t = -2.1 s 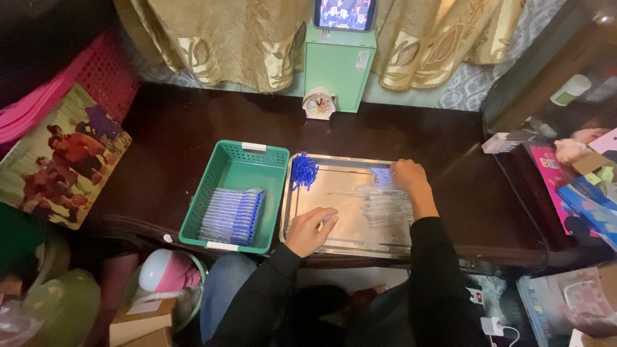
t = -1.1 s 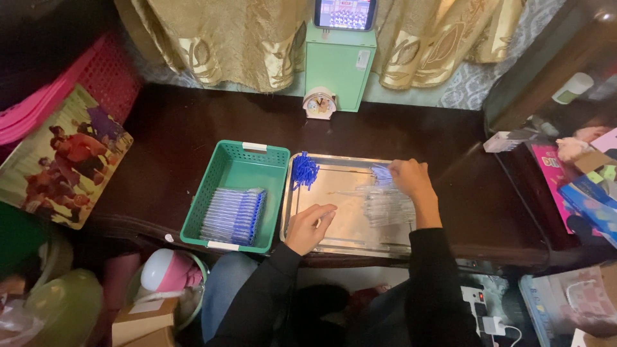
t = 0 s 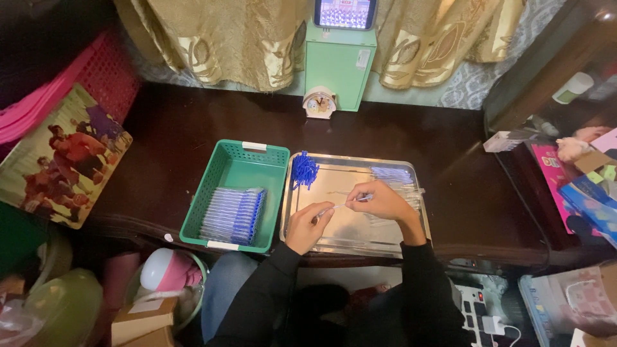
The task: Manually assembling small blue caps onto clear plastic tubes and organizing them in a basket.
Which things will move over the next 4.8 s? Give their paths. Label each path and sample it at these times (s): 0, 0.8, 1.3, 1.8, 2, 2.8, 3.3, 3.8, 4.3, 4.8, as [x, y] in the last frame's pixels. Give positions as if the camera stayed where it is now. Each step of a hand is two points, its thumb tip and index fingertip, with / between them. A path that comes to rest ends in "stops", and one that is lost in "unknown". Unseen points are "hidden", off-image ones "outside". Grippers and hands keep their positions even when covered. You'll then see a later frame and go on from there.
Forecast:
clear plastic pen tube: [319, 217] [319, 215] [320, 217] [319, 217] [320, 217] [320, 217] [314, 214] [309, 208] [314, 210] [318, 214]
small pale blue plastic insert: [362, 198] [338, 204] [323, 215] [322, 215] [322, 216] [322, 215] hidden hidden hidden hidden
small blue cap: hidden hidden hidden hidden hidden [309, 172] [314, 179] [332, 197] [334, 201] [339, 205]
left hand: [331, 212]/[334, 207] [331, 211]/[333, 206] [333, 213]/[335, 209] [332, 214]/[333, 210] [332, 215]/[334, 210] [333, 214]/[334, 210] [328, 208]/[330, 203] [320, 204]/[321, 197] [326, 208]/[328, 203] [327, 211]/[333, 207]
right hand: [350, 209]/[348, 205] [343, 206]/[343, 205] [326, 187]/[324, 179] [312, 176]/[308, 166] [312, 175]/[307, 168] [312, 177]/[311, 174] [313, 186]/[315, 179] [340, 204]/[335, 196] [343, 205]/[339, 199] [345, 207]/[342, 203]

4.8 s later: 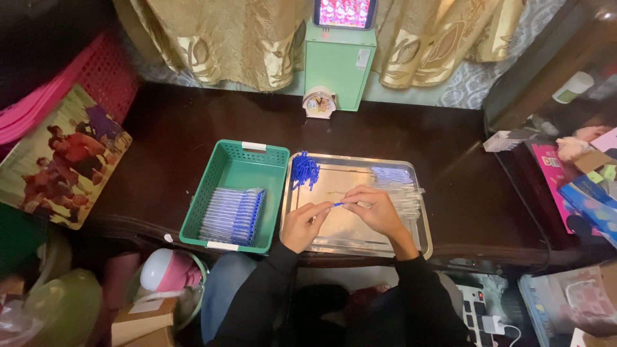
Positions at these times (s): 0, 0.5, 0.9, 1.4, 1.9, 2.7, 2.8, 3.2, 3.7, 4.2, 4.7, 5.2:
clear plastic pen tube: [317, 214] [322, 216] [322, 218] [322, 220] [320, 214] [226, 213] [226, 214] hidden hidden hidden hidden hidden
left hand: [326, 210]/[332, 206] [331, 217]/[333, 208] [331, 219]/[331, 211] [332, 220]/[332, 216] [315, 214]/[318, 211] [221, 221]/[227, 219] [220, 222]/[225, 222] [220, 227]/[222, 230] [225, 228]/[224, 230] [224, 228]/[223, 230] [228, 221]/[226, 223] [364, 238]/[367, 224]
right hand: [344, 207]/[341, 203] [341, 210]/[339, 208] [339, 216]/[336, 214] [341, 219]/[339, 216] [343, 217]/[344, 210] [330, 219]/[327, 211] [331, 218]/[329, 211] [331, 217]/[330, 212] [333, 217]/[330, 212] [334, 216]/[330, 213] [340, 212]/[338, 209] [357, 203]/[354, 200]

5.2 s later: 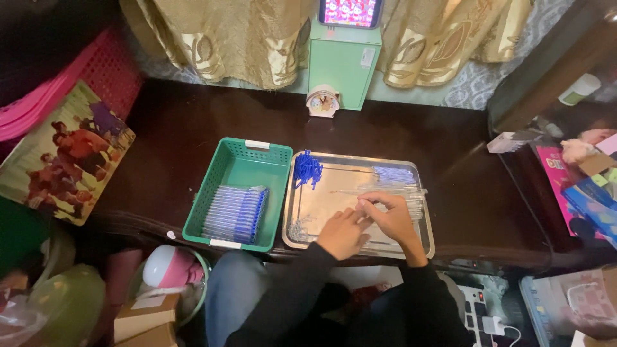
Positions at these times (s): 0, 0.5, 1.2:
left hand: [366, 237]/[370, 223] [390, 229]/[388, 224] [390, 234]/[387, 231]

